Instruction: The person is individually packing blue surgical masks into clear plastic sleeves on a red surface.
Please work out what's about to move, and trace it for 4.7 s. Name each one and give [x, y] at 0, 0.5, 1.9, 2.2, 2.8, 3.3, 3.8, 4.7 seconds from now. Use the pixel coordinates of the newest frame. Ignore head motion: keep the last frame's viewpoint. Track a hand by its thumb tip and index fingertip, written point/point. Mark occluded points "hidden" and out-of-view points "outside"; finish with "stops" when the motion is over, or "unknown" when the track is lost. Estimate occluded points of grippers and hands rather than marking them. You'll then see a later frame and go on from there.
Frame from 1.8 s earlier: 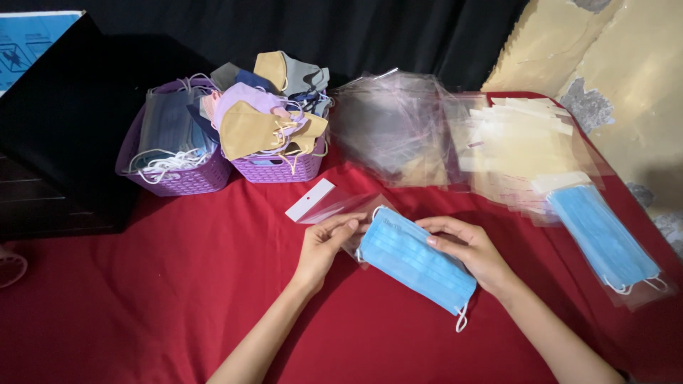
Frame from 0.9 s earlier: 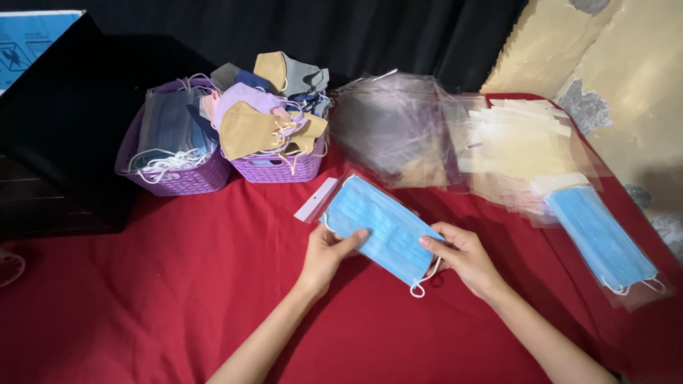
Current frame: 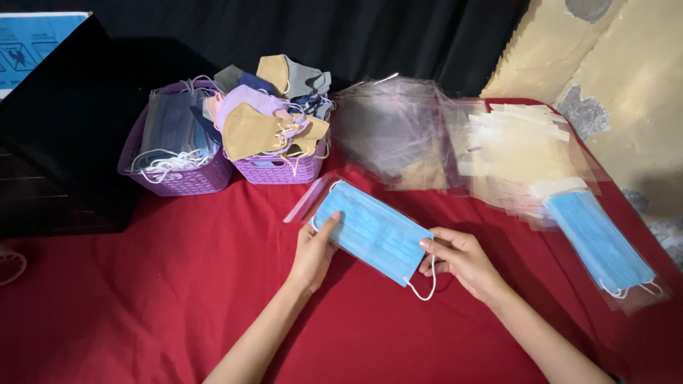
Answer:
bright blue surgical mask: [372, 231] [378, 236] [374, 232] [368, 227] [373, 227] [376, 232] [557, 217] [597, 241]
clear plastic sleeve with white header: [363, 227] [369, 233] [359, 225] [354, 222] [359, 222] [363, 226] [550, 210] [596, 239]
left hand: [338, 213]/[344, 212] [377, 240]/[368, 220] [373, 240]/[355, 214] [372, 237]/[355, 213] [376, 240]/[362, 214] [373, 244]/[359, 215] [258, 195]/[246, 168] [156, 148]/[128, 155]
right hand: [423, 243]/[416, 240] [423, 242]/[418, 240] [414, 251]/[410, 249] [416, 248]/[412, 246] [415, 251]/[414, 251] [416, 244]/[415, 226] [597, 223]/[599, 216] [479, 220]/[475, 197]

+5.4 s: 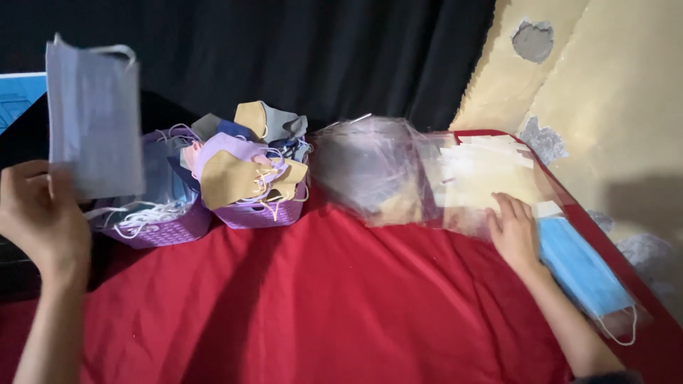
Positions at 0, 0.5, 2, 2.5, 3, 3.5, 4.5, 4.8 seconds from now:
pale blue surgical mask: [96, 121] [355, 282] [352, 281] [354, 305] [373, 309] [391, 241] [383, 255] [393, 234]
clear plastic sleeve with white header: hidden [489, 212] [271, 237] [275, 239] [282, 242] [270, 238] [282, 240] [280, 240]
left hand: [54, 165]/[50, 171] [317, 275]/[317, 260] [281, 230]/[288, 226] [285, 231]/[293, 229] [302, 234]/[308, 227] [284, 230]/[290, 220] [299, 234]/[304, 223] [292, 233]/[295, 220]
right hand: [491, 211]/[493, 195] [488, 209]/[490, 206] [384, 274]/[372, 250] [370, 294]/[375, 286] [388, 282]/[381, 277] [421, 241]/[422, 229] [404, 258]/[402, 233] [422, 240]/[425, 224]

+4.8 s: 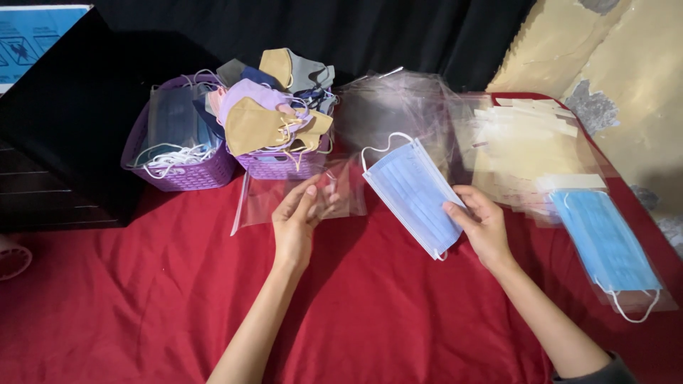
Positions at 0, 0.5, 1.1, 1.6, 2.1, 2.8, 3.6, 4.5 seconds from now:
pale blue surgical mask: [416, 197] [418, 215] [419, 225] [421, 231] [422, 229] stops
clear plastic sleeve with white header: [301, 194] [299, 192] [310, 193] [335, 200] [336, 202] [341, 207] stops
left hand: [313, 188]/[318, 175] [313, 187]/[317, 174] [331, 196]/[337, 183] [348, 205]/[356, 195] [353, 210]/[359, 198] [357, 220]/[359, 198] [358, 225]/[361, 194] [363, 226]/[362, 200]
right hand: [446, 206]/[451, 189] [450, 212]/[452, 198] [445, 216]/[441, 207] [445, 219]/[439, 210] [446, 217]/[441, 208] [450, 214]/[445, 206] stops

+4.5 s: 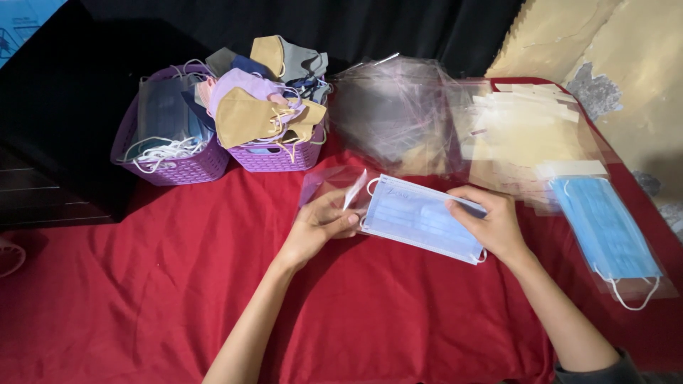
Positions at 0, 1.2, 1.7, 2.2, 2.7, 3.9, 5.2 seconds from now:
pale blue surgical mask: [424, 219] [371, 212] [365, 213] [360, 211] [358, 209] [359, 209] [592, 214]
clear plastic sleeve with white header: [340, 199] [361, 210] [353, 208] [351, 204] [349, 203] [346, 201] [584, 207]
left hand: [360, 218]/[358, 191] [371, 223]/[362, 203] [336, 197]/[338, 186] [363, 213]/[358, 198] [371, 218]/[363, 199] [358, 210]/[359, 202] [142, 137]/[143, 126]
right hand: [453, 204]/[447, 197] [425, 219]/[421, 215] [416, 226]/[413, 221] [406, 233]/[405, 230] [405, 233]/[405, 231] [408, 232]/[406, 231] [578, 192]/[596, 174]

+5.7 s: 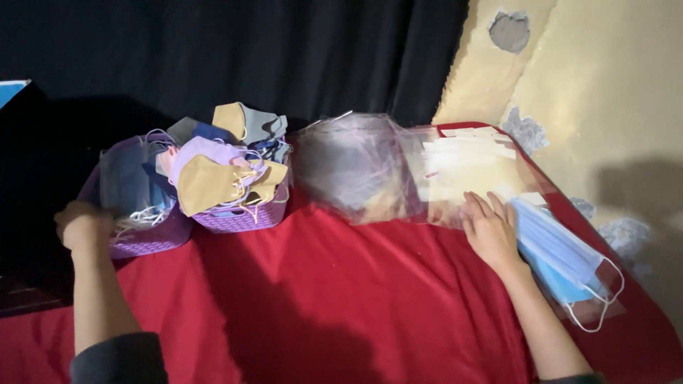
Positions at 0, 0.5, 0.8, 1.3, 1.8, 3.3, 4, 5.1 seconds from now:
pale blue surgical mask: [128, 181] [82, 165] [67, 149] [308, 252] [312, 258] [308, 262] stops
clear plastic sleeve with white header: hidden hidden hidden [481, 201] [464, 184] [357, 260] [355, 255] [314, 247]
left hand: [117, 212]/[89, 218] [55, 200]/[52, 195] [59, 203]/[51, 210] [268, 267]/[266, 263] [320, 264]/[322, 257] [348, 277]/[335, 243] [343, 270]/[331, 240] [302, 247]/[303, 233]
right hand: [465, 219]/[466, 195] [477, 216]/[475, 195] [476, 215]/[477, 195] [471, 211]/[474, 202] [452, 205]/[461, 209] [365, 297]/[359, 294] [383, 273]/[379, 266] [372, 278]/[361, 256]

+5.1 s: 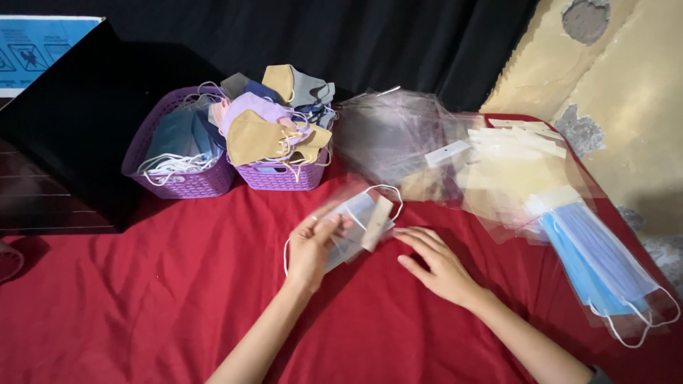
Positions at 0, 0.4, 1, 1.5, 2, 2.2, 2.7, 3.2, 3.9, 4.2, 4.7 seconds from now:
pale blue surgical mask: [344, 229] [344, 229] [355, 237] [351, 239] [359, 244] [368, 265] [370, 269] [386, 265] [393, 251] [396, 245] [404, 240]
clear plastic sleeve with white header: [347, 219] [270, 194] [296, 199] [295, 200] [296, 201] [296, 201] [307, 206] [303, 206] [317, 205] [325, 203] [330, 209]
left hand: [336, 217]/[338, 204] [267, 191]/[217, 172] [284, 194]/[277, 180] [284, 193]/[278, 181] [283, 195]/[279, 184] [285, 194]/[281, 183] [303, 202]/[299, 189] [297, 198]/[294, 185] [322, 203]/[320, 188] [326, 206]/[326, 192] [331, 211]/[332, 191]
right hand: [401, 257]/[393, 235] [396, 266]/[382, 236] [392, 267]/[390, 242] [397, 262]/[394, 240] [417, 247]/[407, 236] [445, 258]/[429, 249] [399, 265]/[389, 240] [419, 249]/[411, 246] [424, 238]/[416, 233] [428, 234]/[422, 229] [435, 228]/[429, 221]

